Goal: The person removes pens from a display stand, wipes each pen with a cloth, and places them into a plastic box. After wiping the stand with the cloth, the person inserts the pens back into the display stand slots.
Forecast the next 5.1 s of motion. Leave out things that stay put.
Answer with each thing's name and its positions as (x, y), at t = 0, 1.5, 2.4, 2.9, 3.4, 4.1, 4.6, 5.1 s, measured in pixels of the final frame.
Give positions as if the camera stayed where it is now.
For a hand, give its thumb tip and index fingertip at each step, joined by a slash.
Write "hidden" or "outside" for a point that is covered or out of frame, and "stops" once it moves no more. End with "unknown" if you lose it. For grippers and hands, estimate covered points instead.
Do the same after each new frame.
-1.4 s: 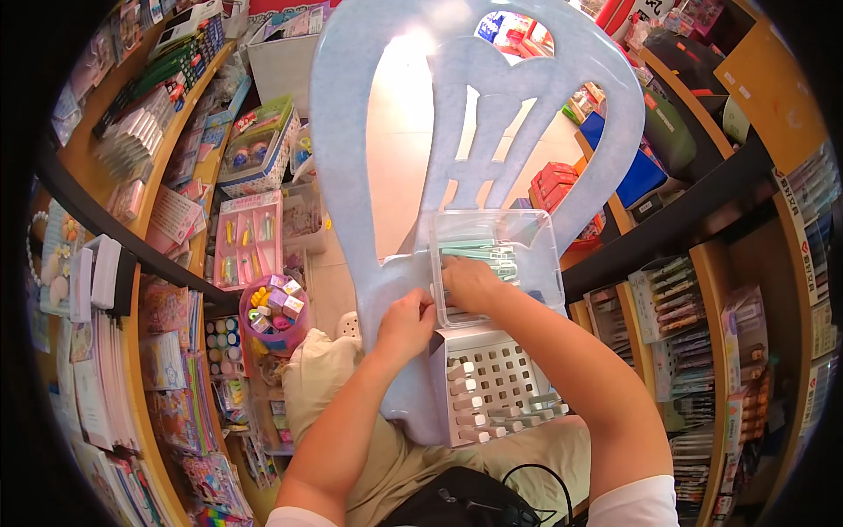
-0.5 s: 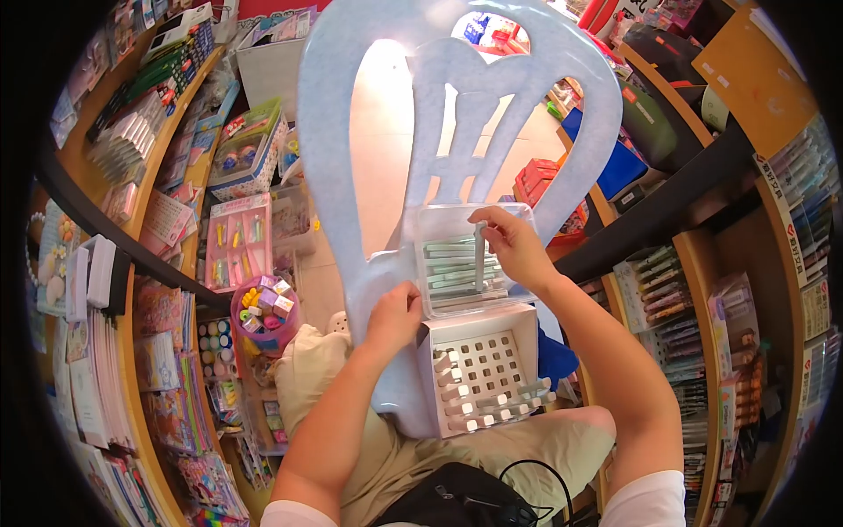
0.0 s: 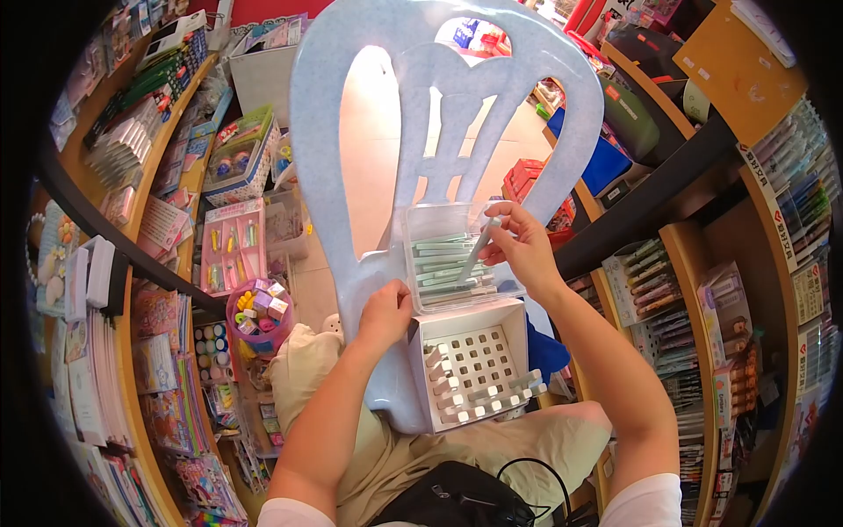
gray pen: (476, 250) (481, 370) (481, 371) (483, 367) (488, 370) (476, 378) stops
right hand: (487, 225)/(483, 217) (493, 369)/(483, 361) (501, 366)/(495, 354) (496, 355)/(498, 340) (504, 356)/(497, 346) (501, 380)/(487, 376) (500, 382)/(490, 381) (497, 378)/(481, 377)

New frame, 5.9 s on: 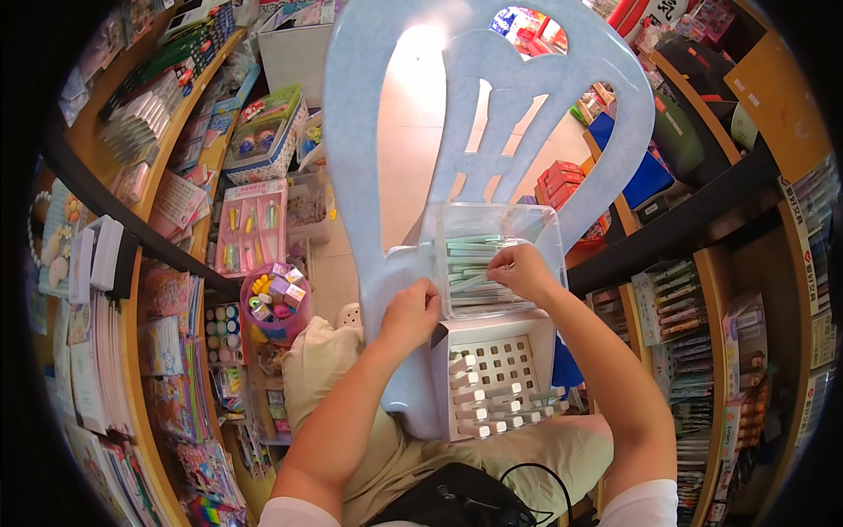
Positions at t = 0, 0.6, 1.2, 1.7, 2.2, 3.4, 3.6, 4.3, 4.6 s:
gray pen: (477, 278) (505, 372) (493, 375) (491, 371) (497, 375) stops
gray pen: hidden hidden hidden hidden hidden (526, 308) (512, 312) (490, 360) (488, 362)
right hand: (489, 277)/(495, 274) (534, 364)/(528, 359) (526, 378)/(502, 370) (509, 385)/(494, 370) (507, 262)/(508, 247) (565, 285)/(558, 295) (553, 297)/(548, 302) (505, 356)/(503, 347) (505, 368)/(498, 362)

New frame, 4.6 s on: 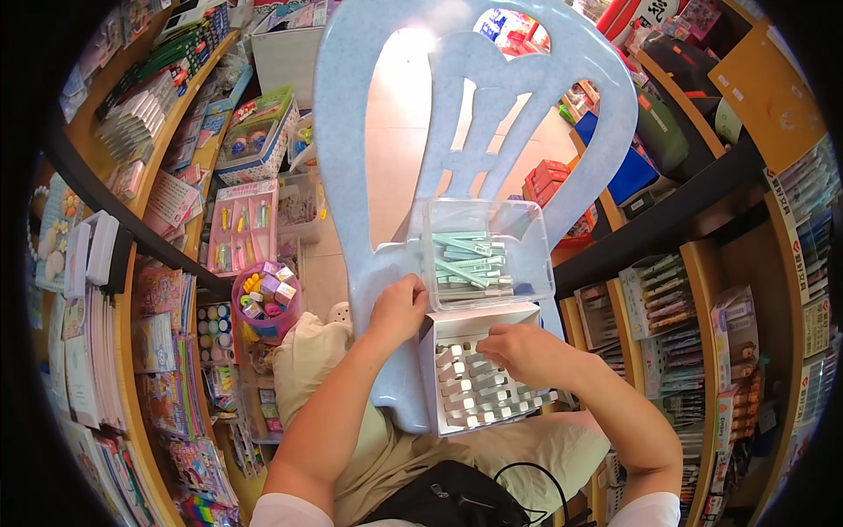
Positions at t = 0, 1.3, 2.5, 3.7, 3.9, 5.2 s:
gray pen: hidden hidden (560, 307) (510, 389) (516, 392) (504, 391)
right hand: (491, 359)/(484, 353) (485, 277)/(488, 272) (600, 296)/(596, 296) (530, 386)/(537, 380) (536, 382)/(542, 373) (519, 389)/(534, 379)

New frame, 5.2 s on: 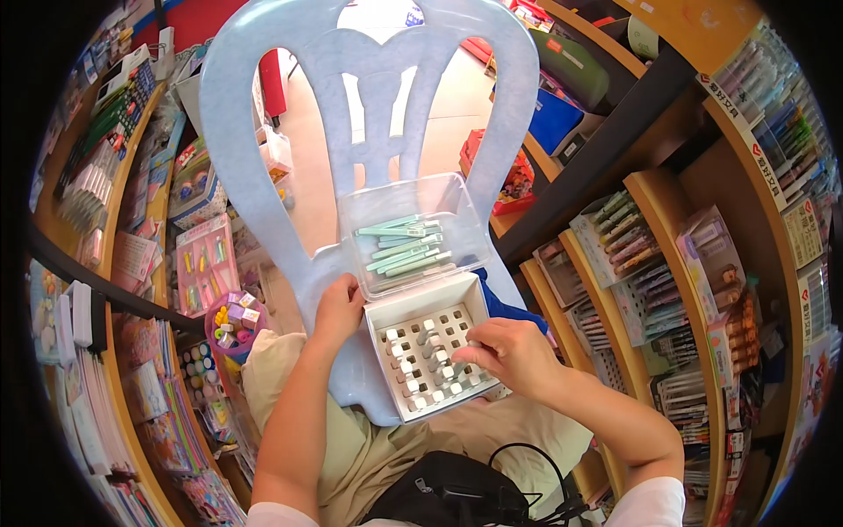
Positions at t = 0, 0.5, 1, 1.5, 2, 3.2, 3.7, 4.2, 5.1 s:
gray pen: hidden hidden hidden hidden (439, 240) (477, 360) hidden hidden hidden
right hand: (456, 363)/(473, 350) (454, 372)/(465, 364) (443, 247)/(444, 245) (439, 266)/(438, 261) (474, 227)/(477, 221) (494, 367)/(487, 357) (482, 297)/(480, 294) (422, 253)/(427, 240) (492, 241)/(488, 229)

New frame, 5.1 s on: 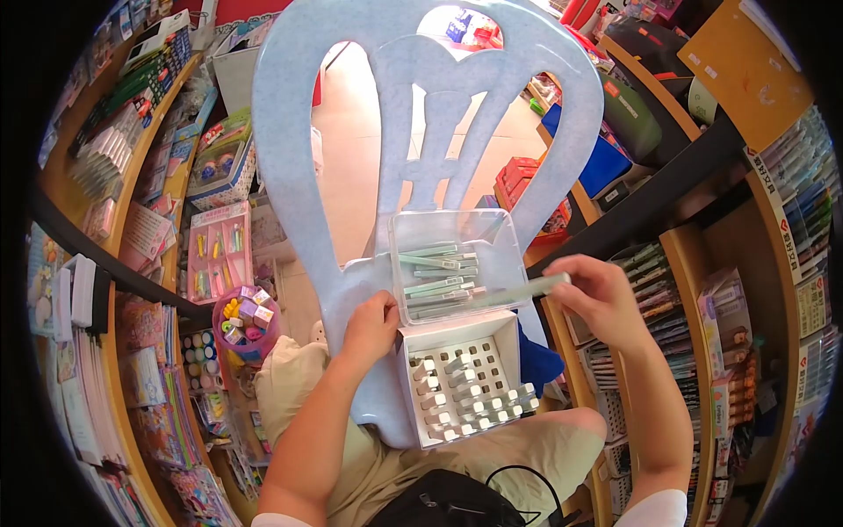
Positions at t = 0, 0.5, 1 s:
gray pen: (519, 292) (498, 377) (494, 388)
right hand: (548, 291)/(544, 278) (511, 380)/(513, 365) (506, 397)/(508, 381)

